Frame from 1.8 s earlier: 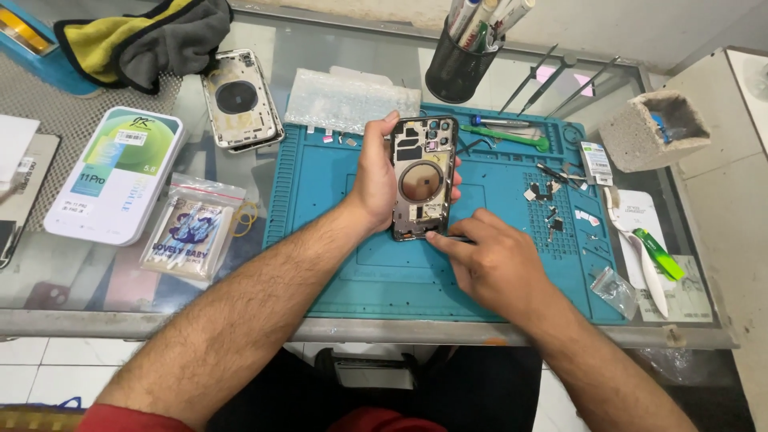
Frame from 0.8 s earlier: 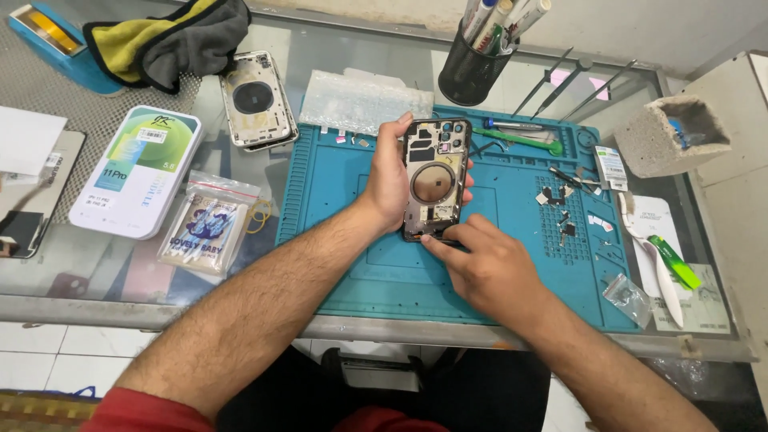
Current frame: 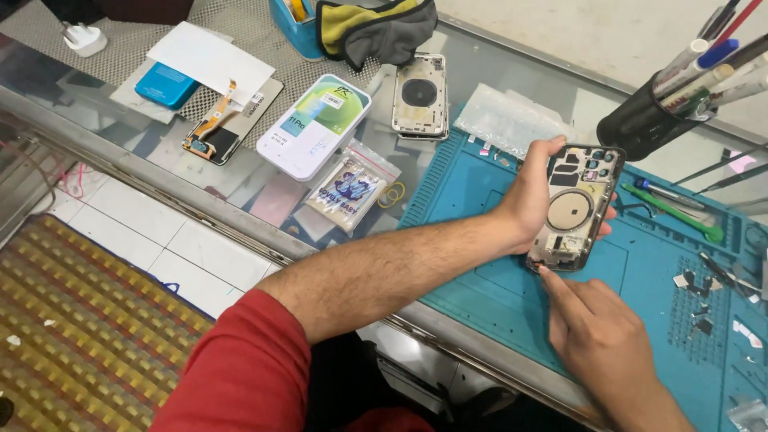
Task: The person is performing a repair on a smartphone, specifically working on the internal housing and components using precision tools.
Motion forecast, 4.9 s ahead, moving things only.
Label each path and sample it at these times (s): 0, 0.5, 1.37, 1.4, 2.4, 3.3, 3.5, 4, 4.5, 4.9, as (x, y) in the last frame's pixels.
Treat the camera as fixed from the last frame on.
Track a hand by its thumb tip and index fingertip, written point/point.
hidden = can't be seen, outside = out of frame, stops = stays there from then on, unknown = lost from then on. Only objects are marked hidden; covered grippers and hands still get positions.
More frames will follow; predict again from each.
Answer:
opened dark-framed smartphone: (574, 208) (508, 181) (479, 191) (478, 192) (478, 196) (470, 194) (469, 194) (470, 185) (477, 181) (488, 186)
thin black pry tool: (519, 260) (515, 258) (510, 269) (510, 270) (505, 256) (488, 264) (488, 263) (497, 253) (526, 227) (542, 232)
left hand: (561, 139)/(614, 189) (485, 114)/(546, 154) (459, 125)/(513, 164) (460, 126)/(513, 164) (461, 123)/(522, 172) (455, 121)/(507, 163) (452, 121)/(507, 163) (447, 120)/(507, 156) (443, 122)/(510, 142) (473, 127)/(495, 139)
right hand: (559, 290)/(542, 269) (500, 258)/(493, 251) (483, 253)/(474, 248) (481, 255)/(473, 249) (495, 261)/(473, 249) (483, 269)/(458, 258) (484, 269)/(458, 256) (483, 258)/(473, 253) (478, 254)/(519, 209) (485, 254)/(533, 204)

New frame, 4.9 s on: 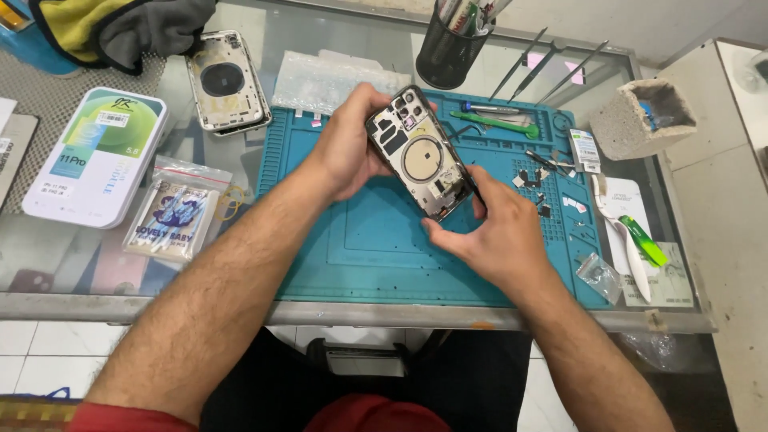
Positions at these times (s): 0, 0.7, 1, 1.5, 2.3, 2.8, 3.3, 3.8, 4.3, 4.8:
opened dark-framed smartphone: (420, 155) (419, 177) (420, 177) (413, 179) (409, 184) (407, 185) (400, 190) stops
thin black pry tool: (476, 196) (504, 211) (495, 212) (488, 214) (479, 221) (477, 222) (476, 223) (475, 222) (475, 223) (497, 229)
left hand: (394, 94)/(422, 106) (411, 165)/(422, 139) (412, 168)/(421, 145) (403, 168)/(406, 146) (394, 173)/(396, 153) (394, 176)/(391, 161) (391, 188)/(385, 176) (395, 185)/(402, 173) (394, 185)/(404, 170) (395, 190)/(403, 178)
right hand: (425, 224)/(466, 169) (507, 213)/(486, 211) (499, 212)/(481, 217) (486, 211)/(478, 224) (488, 220)/(466, 221) (487, 223)/(471, 224) (484, 229)/(468, 222) (477, 228)/(465, 221) (474, 229)/(466, 222) (473, 219)/(463, 214)

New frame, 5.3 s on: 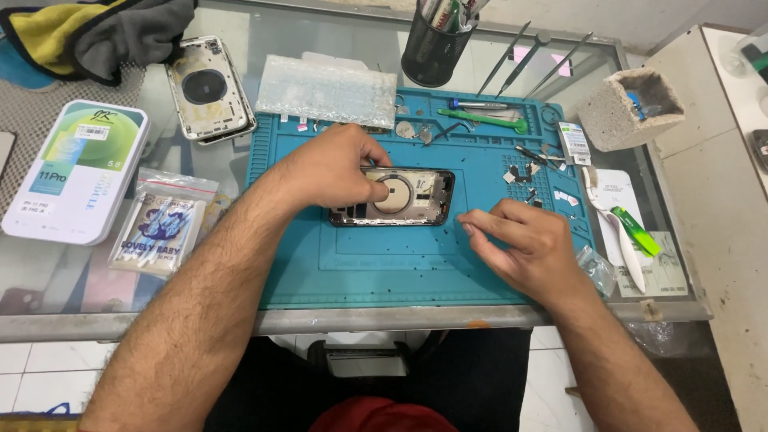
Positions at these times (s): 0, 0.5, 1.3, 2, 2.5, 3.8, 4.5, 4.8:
thin black pry tool: (492, 234) (488, 228) (492, 228) (483, 223) (491, 221) (486, 230) (473, 226) (468, 225)
left hand: (386, 191)/(391, 183) (388, 192)/(391, 183) (386, 188)/(405, 167) stops
right hand: (469, 223)/(461, 221) (466, 226)/(460, 221) (483, 238)/(463, 227) (487, 230)/(457, 224) (489, 224)/(463, 219) (484, 233)/(453, 226) (469, 230)/(453, 217) (466, 226)/(460, 226)

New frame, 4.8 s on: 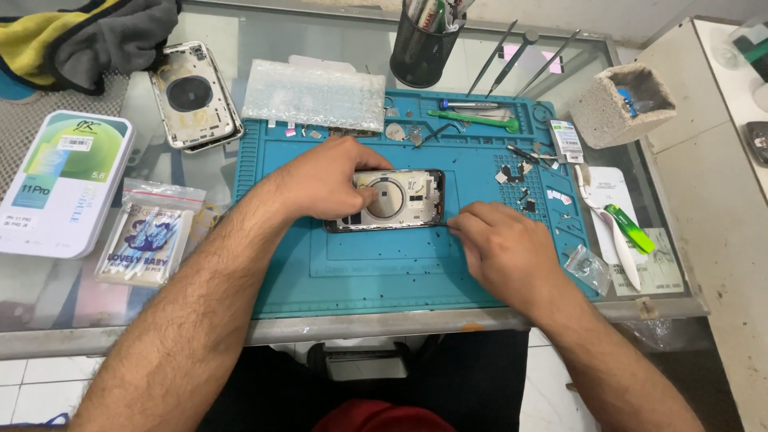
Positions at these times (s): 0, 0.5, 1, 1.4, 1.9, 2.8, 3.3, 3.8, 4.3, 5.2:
thin black pry tool: (461, 227) (453, 229) (451, 228) (453, 234) (449, 247) (472, 254) (462, 249) (476, 260) (477, 231) (481, 235)
right hand: (459, 228)/(453, 229) (455, 232)/(447, 226) (454, 232)/(446, 226) (453, 237)/(449, 230) (446, 252)/(439, 237) (444, 242)/(438, 239) (445, 250)/(438, 227) (462, 256)/(449, 246) (477, 244)/(450, 228) (475, 240)/(451, 230)

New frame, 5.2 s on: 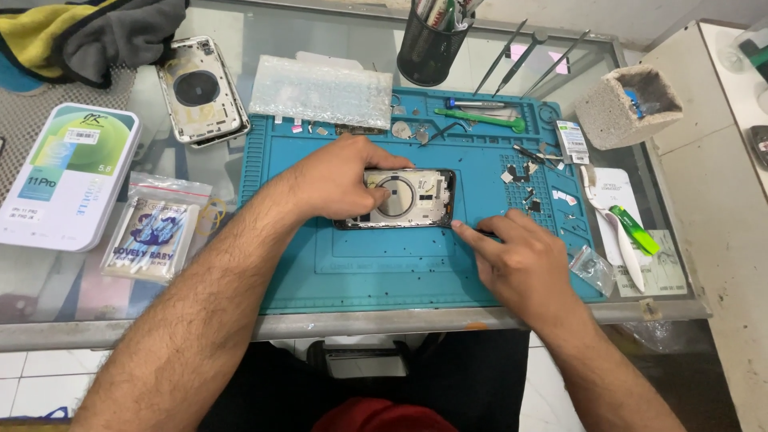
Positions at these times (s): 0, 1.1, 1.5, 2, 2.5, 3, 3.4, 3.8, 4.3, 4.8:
thin black pry tool: (486, 234) (465, 236) (462, 234) (456, 233) (456, 236) (469, 236) (490, 243) (479, 253) (492, 232) (486, 238)
right hand: (480, 239)/(456, 229) (467, 234)/(451, 229) (464, 242)/(450, 223) (456, 241)/(450, 224) (452, 241)/(445, 223) (443, 226)/(433, 216) (463, 231)/(457, 231) (457, 245)/(450, 234) (474, 237)/(459, 219) (475, 241)/(456, 234)

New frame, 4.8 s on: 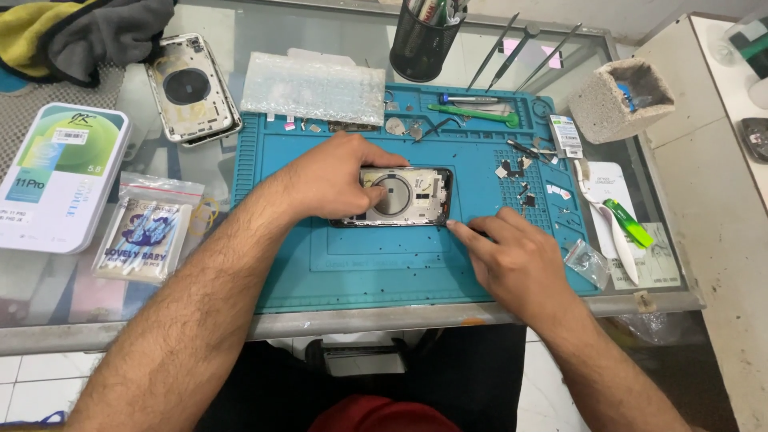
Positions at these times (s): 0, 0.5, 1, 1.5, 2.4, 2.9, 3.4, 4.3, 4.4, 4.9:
thin black pry tool: (481, 233) (470, 228) (460, 224) (469, 220) (455, 227) (453, 225) (455, 226) (485, 225) (481, 231) (467, 247)
right hand: (470, 236)/(451, 229) (465, 232)/(440, 227) (451, 227)/(439, 217) (467, 228)/(444, 224) (457, 229)/(443, 224) (456, 228)/(444, 219) (450, 229)/(440, 216) (457, 218)/(448, 215) (454, 222)/(444, 220) (453, 240)/(443, 234)

